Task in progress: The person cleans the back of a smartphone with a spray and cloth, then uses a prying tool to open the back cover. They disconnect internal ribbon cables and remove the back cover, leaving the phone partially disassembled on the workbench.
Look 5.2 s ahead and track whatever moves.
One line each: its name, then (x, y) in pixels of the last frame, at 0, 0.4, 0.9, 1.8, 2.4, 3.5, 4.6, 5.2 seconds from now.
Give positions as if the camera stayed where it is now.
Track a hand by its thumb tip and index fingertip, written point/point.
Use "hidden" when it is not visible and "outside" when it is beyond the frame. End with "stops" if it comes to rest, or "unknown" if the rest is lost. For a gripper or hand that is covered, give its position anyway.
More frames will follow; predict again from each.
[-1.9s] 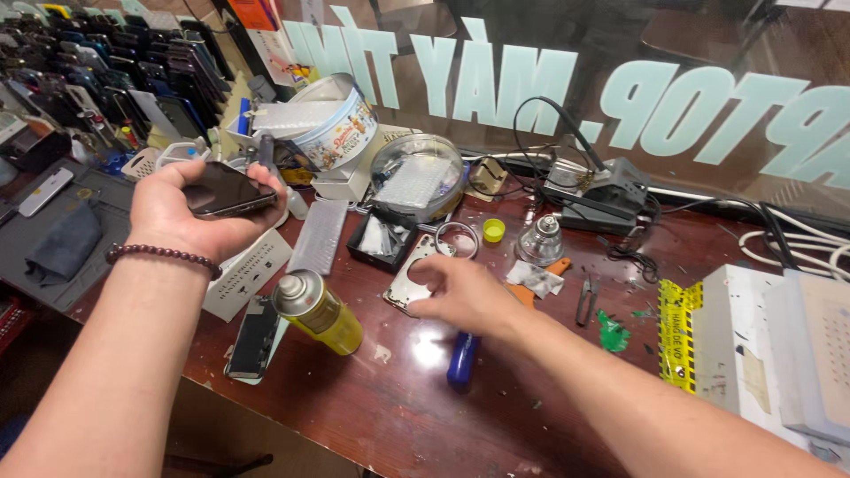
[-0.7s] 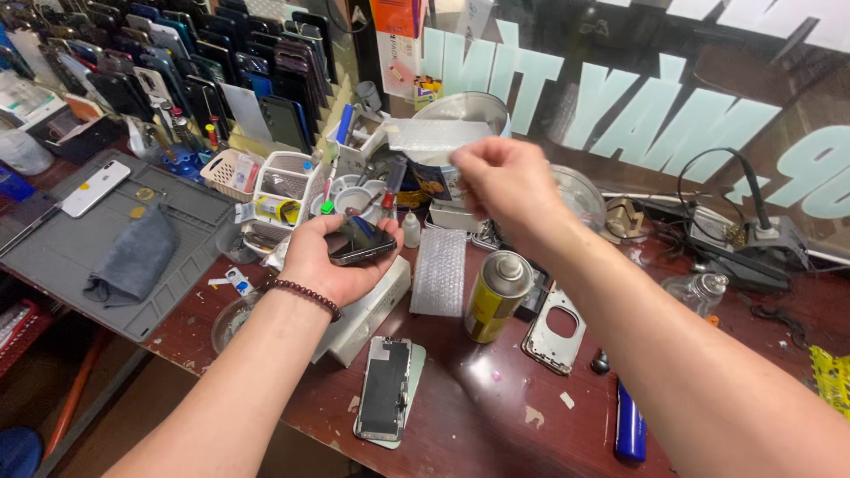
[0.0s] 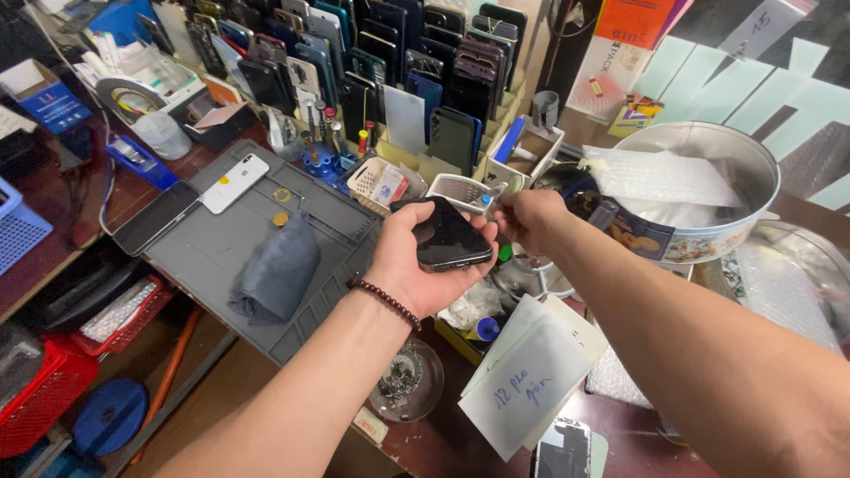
black smartphone: (445, 234) (548, 258) (666, 353) (659, 366) (637, 366) (628, 362) (633, 376) (639, 429)
pink and white toothbrush: (502, 199) (707, 163) outside (789, 347) (800, 321) (790, 349) (805, 324) (722, 347)
left hand: (430, 202)/(464, 212) (536, 222)/(575, 236) (643, 315)/(694, 323) (640, 336)/(690, 344) (614, 337)/(657, 343) (605, 335)/(656, 341) (603, 361)/(657, 355) (615, 424)/(663, 396)
right hand: (497, 190)/(488, 198) (840, 50)/(806, 84) (804, 438)/(813, 351) (733, 392)/(760, 341) (809, 343)/(763, 317) (781, 382)/(770, 359) (828, 347)/(783, 328) (770, 368)/(712, 326)

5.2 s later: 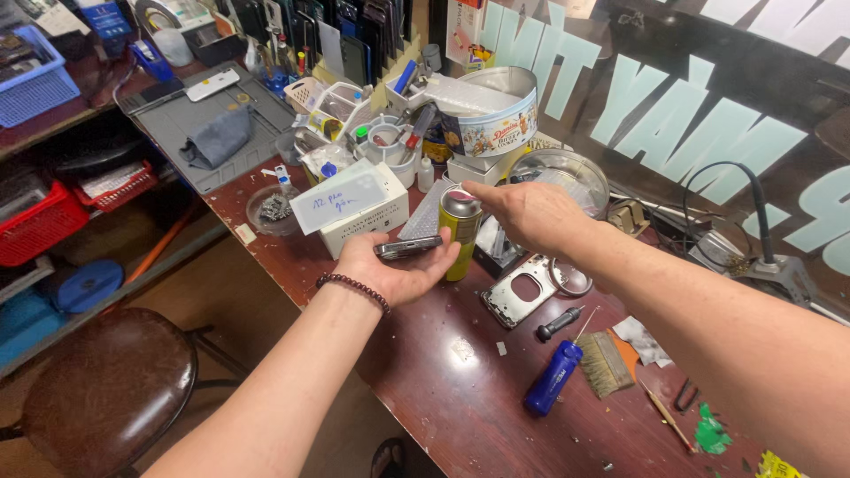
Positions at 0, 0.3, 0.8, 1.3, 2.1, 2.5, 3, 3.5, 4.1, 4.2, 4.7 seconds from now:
black smartphone: (408, 247) (417, 248) (456, 262) (461, 257) (459, 252) (455, 258) (458, 253) (457, 251) (457, 255) (458, 249) (460, 248)
pink and white toothbrush: (467, 198) (468, 195) (523, 222) (525, 223) (536, 219) (465, 243) (474, 226) (506, 215) (473, 239) (528, 219) (521, 220)
left hand: (392, 239)/(428, 228) (412, 234)/(444, 222) (433, 244)/(465, 228) (442, 229)/(472, 213) (439, 228)/(470, 209) (441, 239)/(477, 220) (428, 239)/(474, 214) (436, 231)/(473, 210) (434, 237)/(474, 218) (437, 225)/(470, 206) (440, 221)/(473, 211)
right hand: (493, 214)/(466, 185) (482, 210)/(468, 188) (546, 273)/(515, 218) (546, 282)/(514, 228) (553, 270)/(515, 213) (536, 278)/(493, 218) (544, 273)/(506, 213) (546, 271)/(505, 208) (544, 272)/(508, 217) (548, 276)/(511, 217) (539, 261)/(508, 210)

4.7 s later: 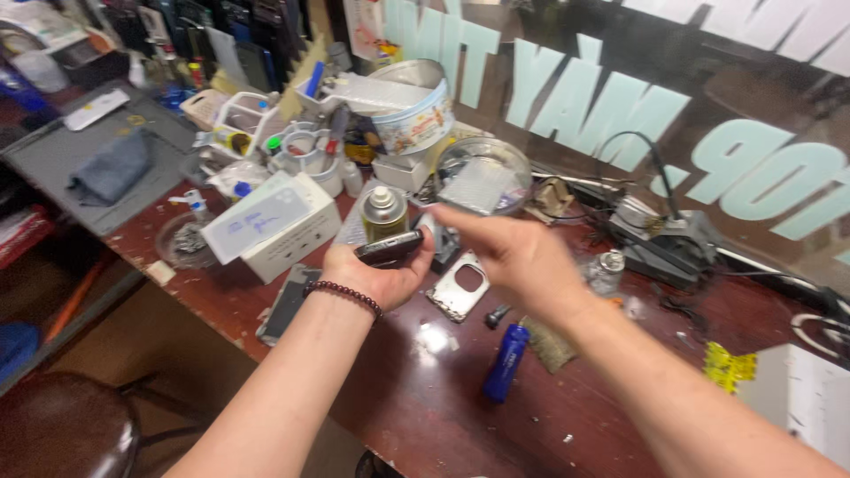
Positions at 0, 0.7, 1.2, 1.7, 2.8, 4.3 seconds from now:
black smartphone: (390, 248) (337, 239) (347, 238) (351, 241) (365, 238) (335, 234)
pink and white toothbrush: (436, 214) (364, 193) (366, 191) (329, 211) (397, 173) (370, 183)
left hand: (366, 224)/(398, 209) (320, 226)/(352, 206) (339, 229)/(368, 206) (328, 227)/(366, 204) (349, 223)/(383, 197) (304, 213)/(339, 195)
right hand: (461, 252)/(421, 206) (399, 210)/(384, 182) (407, 209)/(385, 184) (402, 244)/(346, 196) (453, 239)/(401, 184) (398, 196)/(389, 170)

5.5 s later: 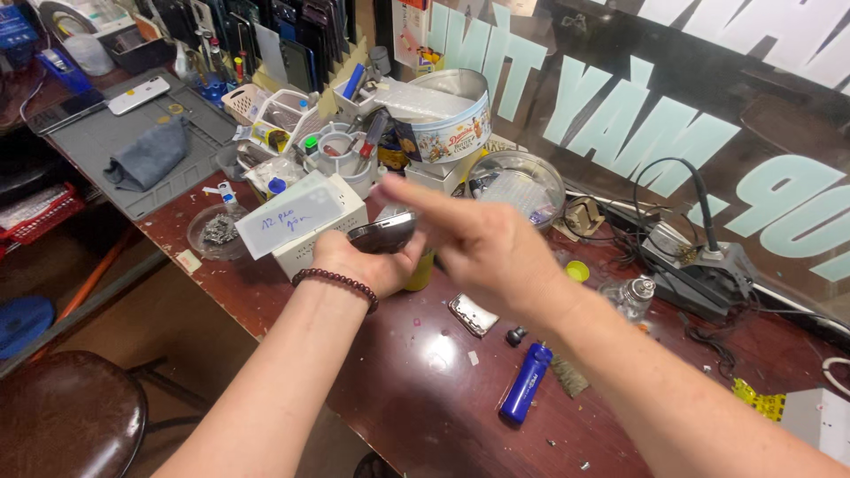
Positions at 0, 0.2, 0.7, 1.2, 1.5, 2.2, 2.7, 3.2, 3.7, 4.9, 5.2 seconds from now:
black smartphone: (382, 234) (375, 234) (392, 232) (419, 252) (401, 256) (499, 286) (590, 372) (712, 403) outside outside outside
pink and white toothbrush: (388, 190) (429, 181) (533, 150) (474, 154) (498, 246) (480, 368) stops
left hand: (349, 212)/(379, 192) (348, 209)/(382, 193) (333, 179)/(429, 193) (362, 196)/(456, 222) (360, 201)/(434, 230) (507, 268)/(522, 266) (623, 365)/(618, 347) (680, 339)/(757, 390) outside outside outside
right hand: (441, 237)/(388, 175) (452, 225)/(411, 176) (535, 177)/(521, 143) (484, 183)/(465, 133) (499, 258)/(490, 246) (525, 253)/(535, 204) (647, 301)/(635, 278) (746, 397)/(727, 362) outside outside outside

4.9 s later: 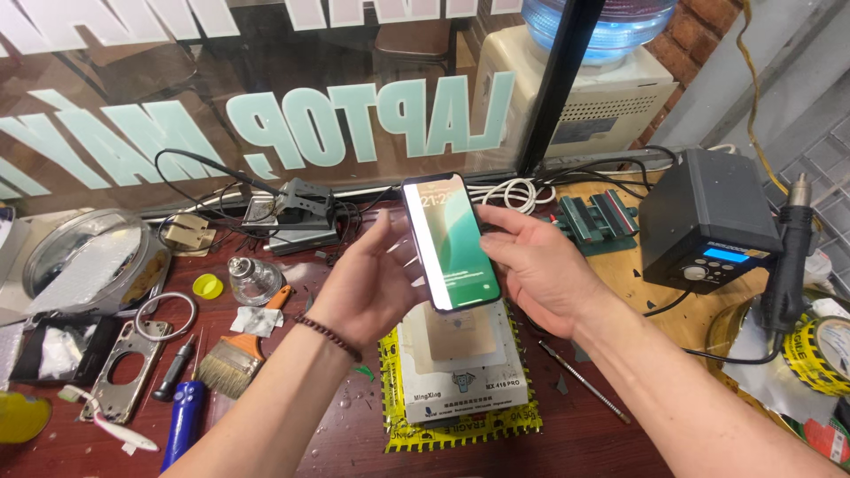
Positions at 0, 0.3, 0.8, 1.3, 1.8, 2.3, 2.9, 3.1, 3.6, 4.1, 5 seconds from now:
black smartphone: (450, 242) (436, 255) (434, 257) (432, 246) (430, 243) (426, 234) (426, 239) (426, 241) (425, 242) (441, 252) (434, 249)
left hand: (383, 211)/(423, 221) (391, 207)/(445, 211) (395, 202)/(450, 213) (390, 192)/(444, 195) (391, 201)/(439, 201) (388, 191)/(439, 191) (391, 199)/(441, 201) (389, 200)/(439, 202) (387, 203)/(440, 204) (409, 208)/(461, 209) (396, 201)/(444, 216)
right hand: (476, 238)/(452, 219) (437, 265)/(448, 227) (416, 288)/(447, 206) (428, 264)/(443, 213) (459, 249)/(452, 215) (456, 240)/(446, 204) (457, 245)/(447, 210) (457, 246)/(446, 212) (456, 249)/(447, 213) (446, 216)/(424, 195) (424, 280)/(452, 217)

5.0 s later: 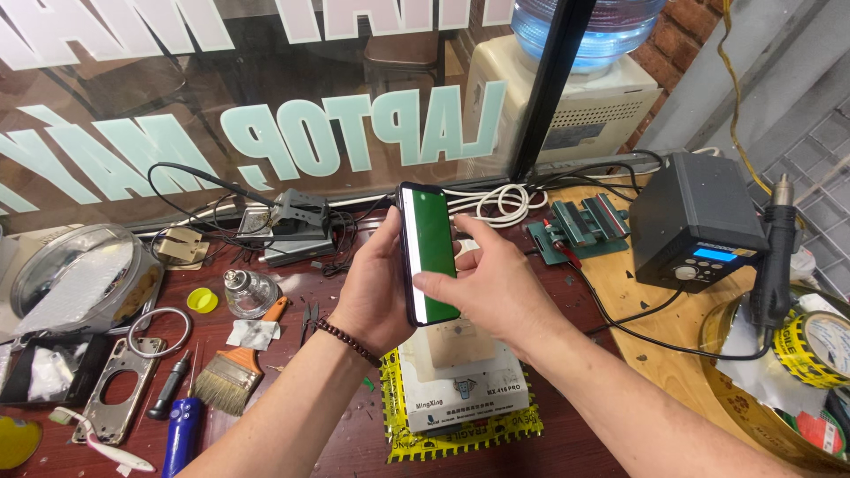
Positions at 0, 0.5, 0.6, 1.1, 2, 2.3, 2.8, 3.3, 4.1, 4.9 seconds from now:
black smartphone: (430, 254) (438, 251) (438, 251) (440, 258) (446, 259) (433, 254) (446, 263) (456, 267) (458, 267) (463, 275)
left hand: (392, 208)/(439, 221) (404, 205)/(450, 217) (406, 205)/(450, 216) (416, 210)/(456, 229) (409, 219)/(450, 222) (397, 223)/(437, 226) (465, 248)/(453, 219) (455, 256)/(449, 222) (453, 254)/(463, 229) (452, 248)/(465, 248)
right hand: (421, 284)/(446, 222) (414, 276)/(450, 199) (417, 272)/(450, 201) (433, 274)/(430, 233) (446, 269)/(476, 199) (454, 246)/(461, 198) (450, 277)/(439, 225) (462, 274)/(441, 227) (466, 275)/(446, 227) (471, 266)/(446, 240)

